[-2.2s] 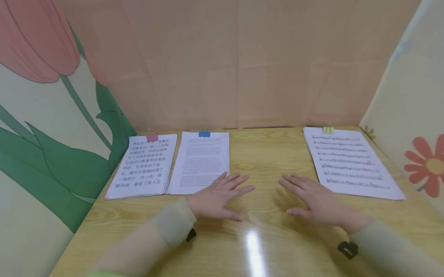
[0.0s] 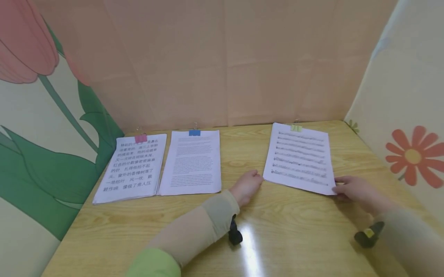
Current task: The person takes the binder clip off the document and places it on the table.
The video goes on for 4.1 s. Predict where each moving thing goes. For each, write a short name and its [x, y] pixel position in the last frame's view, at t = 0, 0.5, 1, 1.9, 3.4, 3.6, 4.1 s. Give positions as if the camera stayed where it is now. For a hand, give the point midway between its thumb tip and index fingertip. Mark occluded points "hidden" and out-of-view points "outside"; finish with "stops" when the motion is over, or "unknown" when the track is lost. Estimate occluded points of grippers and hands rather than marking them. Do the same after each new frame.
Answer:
sheet music stack: [300, 158] [286, 169] [277, 179] [269, 191] [261, 200] [261, 199] hidden
yellow binder clip: [296, 128] [276, 135] [262, 143] [252, 152] [250, 148] [250, 148] hidden
left hand: [268, 174] [263, 171] [251, 161] [237, 153] [236, 148] [236, 147] unknown
right hand: [342, 186] [334, 195] [326, 203] [320, 217] [266, 137] [257, 134] unknown

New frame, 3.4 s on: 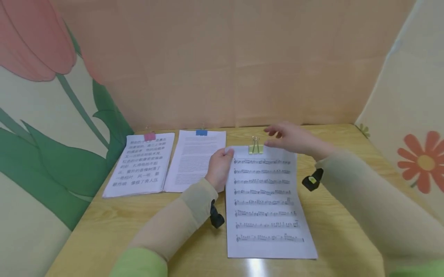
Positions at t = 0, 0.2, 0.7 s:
right hand: [272, 137] [263, 135] unknown

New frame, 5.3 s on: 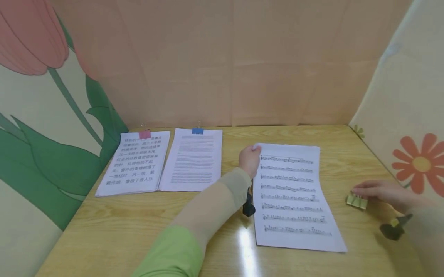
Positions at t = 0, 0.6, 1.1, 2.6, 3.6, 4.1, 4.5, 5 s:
sheet music stack: [292, 195] [291, 196] [291, 197] [296, 175] [316, 160] [324, 158] stops
yellow binder clip: [357, 201] [357, 198] [370, 196] stops
small-print text document: [193, 158] [193, 158] [193, 158] [193, 158] [193, 158] [193, 158] [195, 159] [206, 163]
left hand: [269, 146] [267, 148] [266, 150] [262, 158] [216, 163] [198, 159] [189, 166] [202, 177]
right hand: [363, 189] [362, 191] [342, 183] [286, 208] [308, 186] [315, 182] stops

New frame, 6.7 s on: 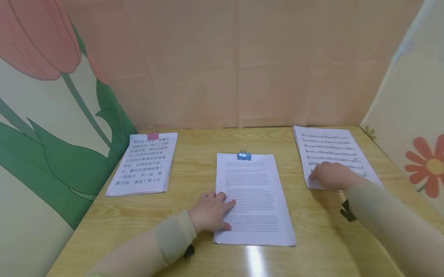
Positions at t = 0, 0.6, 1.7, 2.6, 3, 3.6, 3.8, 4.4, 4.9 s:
blue binder clip: [243, 156] [244, 157] [245, 152] [247, 148] stops
left hand: [243, 216] [243, 217] [244, 197] [252, 136] [257, 134] stops
right hand: [319, 178] [277, 155] [279, 149] [284, 146] stops

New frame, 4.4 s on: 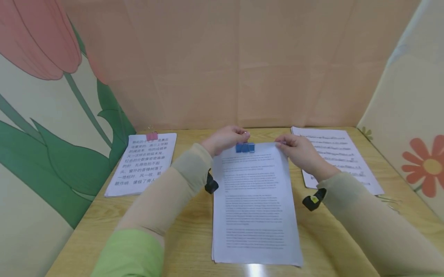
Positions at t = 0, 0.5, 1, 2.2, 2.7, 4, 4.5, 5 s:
small-print text document: [255, 200] [254, 201] [257, 202] [263, 200] [266, 200] [264, 200] stops
blue binder clip: [245, 147] [245, 147] [242, 141] [218, 144] [211, 157] [205, 171] stops
left hand: [259, 136] [258, 134] [253, 129] [226, 134] [220, 147] [214, 159] stops
right hand: [284, 144] [284, 145] [286, 146] [295, 144] [298, 144] [296, 145] stops

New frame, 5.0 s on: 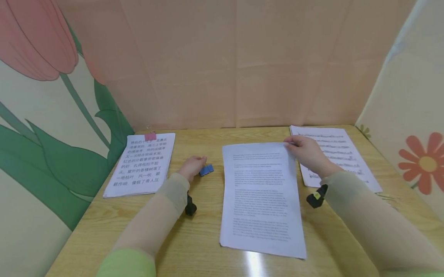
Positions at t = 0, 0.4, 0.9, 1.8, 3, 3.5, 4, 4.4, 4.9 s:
small-print text document: [261, 197] [259, 194] [259, 191] [260, 192] [259, 190] [259, 189] [260, 174] [266, 164] [274, 156]
left hand: [212, 158] [208, 155] [232, 175] [246, 230] [248, 230] [250, 227] [256, 210] [260, 198] [247, 195]
right hand: [293, 143] [291, 142] [288, 142] [288, 149] [269, 218] [271, 226] [277, 207] [285, 192] [292, 183]

